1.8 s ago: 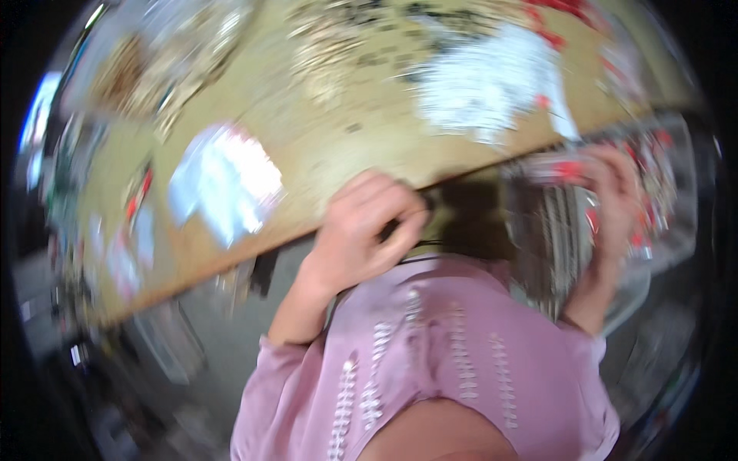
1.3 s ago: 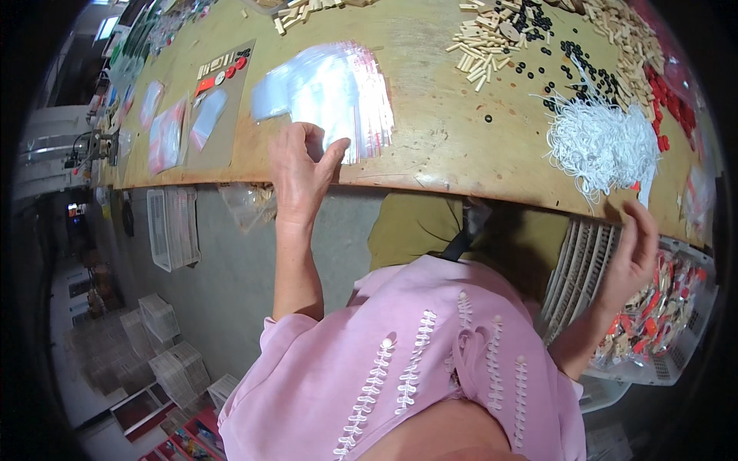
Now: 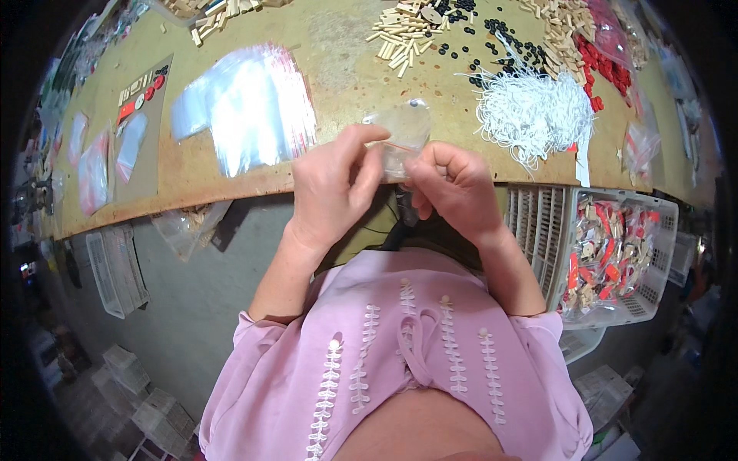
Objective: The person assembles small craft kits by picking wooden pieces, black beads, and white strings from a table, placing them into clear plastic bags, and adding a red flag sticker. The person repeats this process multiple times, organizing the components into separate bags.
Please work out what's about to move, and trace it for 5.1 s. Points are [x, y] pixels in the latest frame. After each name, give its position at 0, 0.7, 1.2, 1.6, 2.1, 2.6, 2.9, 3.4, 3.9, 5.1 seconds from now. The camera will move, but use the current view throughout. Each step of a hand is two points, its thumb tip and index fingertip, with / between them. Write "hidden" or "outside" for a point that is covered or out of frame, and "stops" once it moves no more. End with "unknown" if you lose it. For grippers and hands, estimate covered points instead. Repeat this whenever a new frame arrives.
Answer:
small clear zip bag: [398, 138] [387, 182] [411, 170] [399, 129] [406, 119] [430, 181] [458, 185] [450, 161] [433, 163] [423, 156]
small wooden pieces: hidden hidden [238, 7] [311, 14] [410, 107] [437, 188] [468, 186] hidden hidden hidden
short thick wooden dowel: hidden hidden hidden hidden [496, 99] [487, 104] [437, 90] [387, 15] hidden hidden
left hand: [378, 157]/[381, 148] [342, 125]/[346, 104] [259, 8]/outside [310, 14]/[309, 3] [397, 105]/[404, 88] [470, 103]/[483, 94] [417, 87]/[411, 80] [378, 26]/[372, 11] [376, 29]/[371, 20] [390, 93]/[401, 62]
right hand: [408, 165]/[408, 184] [434, 190]/[420, 186] [448, 192]/[440, 183] [432, 151]/[424, 137] [424, 140]/[422, 132] [459, 214]/[453, 202] [486, 205]/[486, 195] [477, 180]/[481, 168] [460, 177]/[462, 167] [450, 155]/[448, 145]

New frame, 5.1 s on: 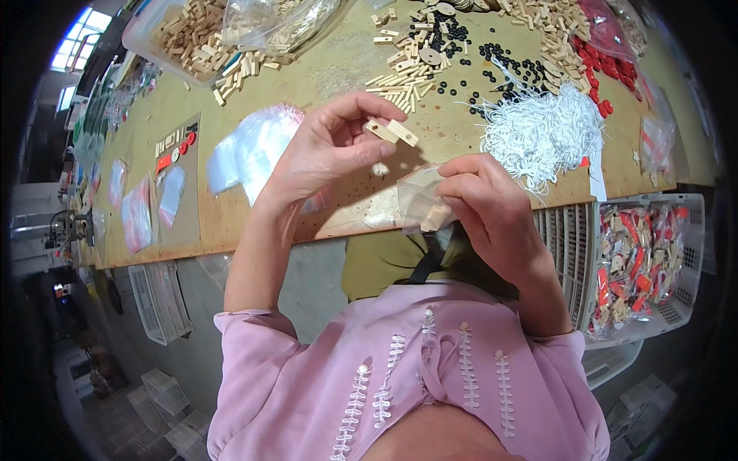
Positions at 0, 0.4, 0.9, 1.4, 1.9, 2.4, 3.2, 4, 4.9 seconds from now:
small clear zip bag: [424, 202] [414, 208] [414, 212] [407, 205] [440, 200] [447, 202] [432, 188] [475, 176] [482, 190]
wooden blocks with holes: [391, 131] [400, 161] [403, 179] [410, 202] [441, 208] [449, 211] hidden hidden hidden
thin wooden sticks: hidden hidden hidden hidden [396, 93] [388, 85] [439, 150] [478, 186] hidden
left hand: [388, 147]/[395, 115] [394, 173]/[409, 153] [393, 186]/[408, 166] [371, 152]/[382, 132] [387, 93]/[384, 81] [383, 81]/[374, 81] [438, 143]/[434, 138] [464, 92]/[467, 88] [430, 19]/[446, 17]
right hand: [450, 198]/[445, 189] [439, 203]/[433, 196] [433, 206]/[424, 198] [435, 205]/[425, 200] [459, 173]/[456, 168] [466, 177]/[463, 172] [459, 173]/[452, 165] [493, 169]/[493, 161] [498, 194]/[495, 187]

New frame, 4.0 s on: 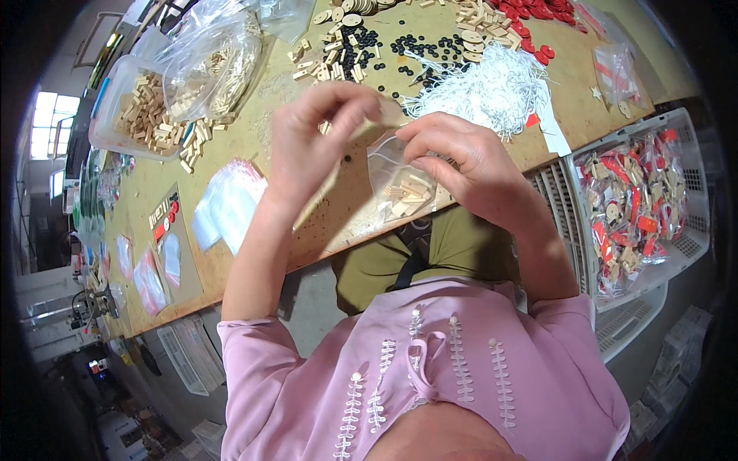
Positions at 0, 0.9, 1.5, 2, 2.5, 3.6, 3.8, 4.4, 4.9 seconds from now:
small clear zip bag: [400, 179] [412, 189] [416, 198] [410, 207] [416, 212] [412, 214] [408, 215] stops
small bunch of black beads: hidden hidden hidden hidden hidden [379, 89] [380, 98] [391, 107] [388, 107]
left hand: [366, 102]/[370, 96] [347, 33]/[362, 24] [397, 89]/[402, 62] [426, 90]/[426, 71] [417, 85]/[428, 73] [358, 84]/[389, 64] [372, 105]/[395, 76] [367, 87]/[406, 82] [364, 88]/[400, 79]
right hand: [419, 165]/[414, 158] [432, 188]/[425, 182] [435, 200]/[429, 192] [428, 205]/[422, 199] [438, 206]/[429, 200] [435, 211]/[430, 205] [431, 213]/[425, 206] unknown

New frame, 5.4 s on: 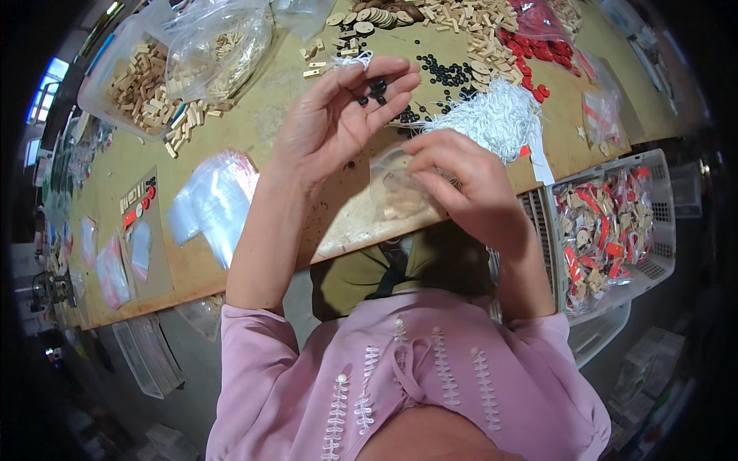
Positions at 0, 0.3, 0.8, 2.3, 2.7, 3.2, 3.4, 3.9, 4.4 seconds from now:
small clear zip bag: [400, 187] [387, 173] [388, 167] [392, 210] [397, 189] [418, 175] [420, 174] [408, 168] [437, 154]
small bunch of black beads: [375, 91] [392, 126] [389, 172] hidden hidden hidden hidden hidden hidden
white string bundle: [352, 61] [365, 59] [341, 72] [392, 192] [404, 185] [423, 173] [426, 167] hidden hidden
single black bead: hidden hidden hidden hidden [353, 162] [385, 118] [382, 116] [430, 137] hidden
left hand: [352, 63]/[398, 67] [373, 66]/[427, 79] [378, 98]/[391, 93] [379, 215]/[382, 203] [350, 169]/[350, 157] [383, 122]/[382, 117] [378, 122]/[376, 116] [419, 128]/[423, 121] [416, 66]/[415, 68]
right hand: [423, 177]/[416, 169] [410, 164]/[405, 157] [413, 163]/[408, 157] [395, 228]/[388, 221] [420, 202]/[417, 194] [444, 185]/[443, 176] [446, 181]/[442, 172] [435, 163]/[431, 155] [459, 150]/[457, 141]

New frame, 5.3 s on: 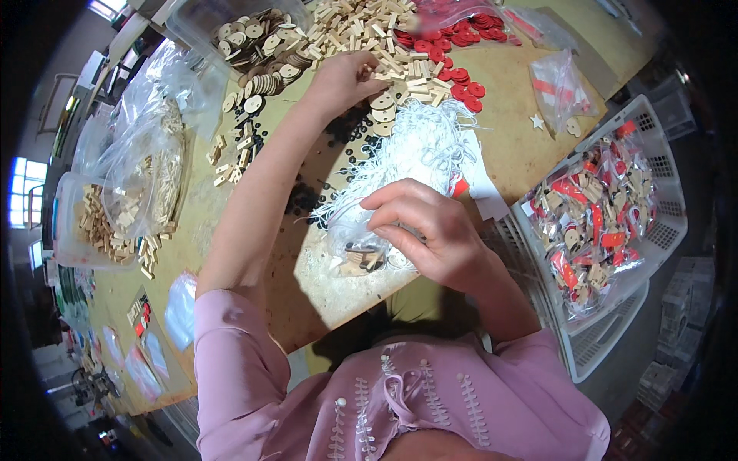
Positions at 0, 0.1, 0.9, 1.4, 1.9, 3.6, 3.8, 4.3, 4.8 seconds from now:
small clear zip bag: [359, 240] [357, 243] [339, 245] [332, 248] [337, 245] [294, 303] [292, 304] [310, 295] [285, 269]
short wooden pegs: [378, 75] [366, 80] [296, 133] [312, 224] [335, 234] hidden hidden hidden hidden
short wooden pegs: hidden hidden hidden [305, 120] [339, 94] [262, 323] [272, 318] hidden hidden
left hand: [386, 85]/[370, 69] [370, 88]/[354, 74] [284, 136]/[307, 133] [312, 224]/[315, 203] [340, 102]/[335, 83] [272, 299]/[272, 277] [272, 307]/[268, 282] [294, 294]/[289, 289] [274, 279]/[268, 274]
right hand: [379, 232]/[376, 226] [380, 232]/[376, 225] [356, 230]/[352, 225] [350, 244]/[340, 240] [357, 249]/[350, 243] [310, 300]/[302, 298] [310, 301]/[301, 299] [420, 151]/[406, 138] [479, 83]/[485, 70]

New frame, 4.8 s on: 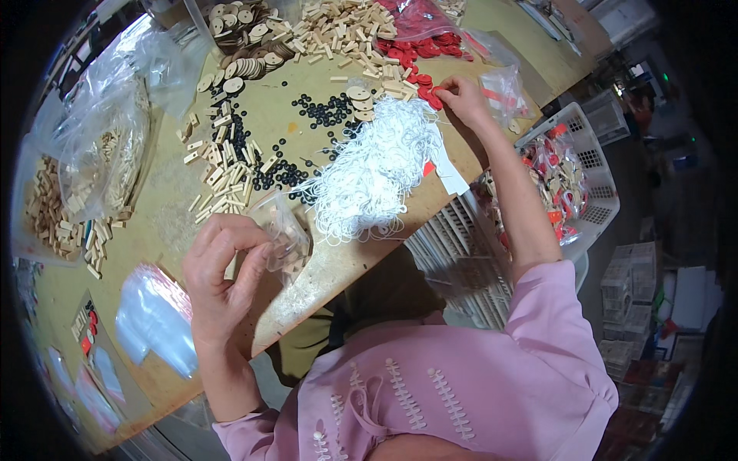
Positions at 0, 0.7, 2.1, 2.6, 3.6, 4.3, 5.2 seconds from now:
small clear zip bag: [280, 235] [271, 235] [250, 217] [260, 218] [266, 226] [271, 227] [298, 250]
red plastic discs: [438, 91] [444, 96] [247, 229] [255, 230] [263, 240] [267, 243] hidden
red flag sticker with white backing: hidden hidden [448, 174] [448, 172] [449, 171] [452, 175] [317, 154]
left hand: [266, 248]/[261, 241] [266, 242]/[261, 233] [224, 213]/[230, 208] [230, 214]/[235, 209] [247, 221]/[251, 220] [252, 226]/[254, 222] [289, 256]/[290, 247]
right hand: [434, 90]/[439, 81] [437, 99]/[439, 92] [467, 153]/[461, 146] [448, 170]/[447, 157] [458, 174]/[456, 157] [467, 185]/[466, 176] [360, 100]/[351, 88]

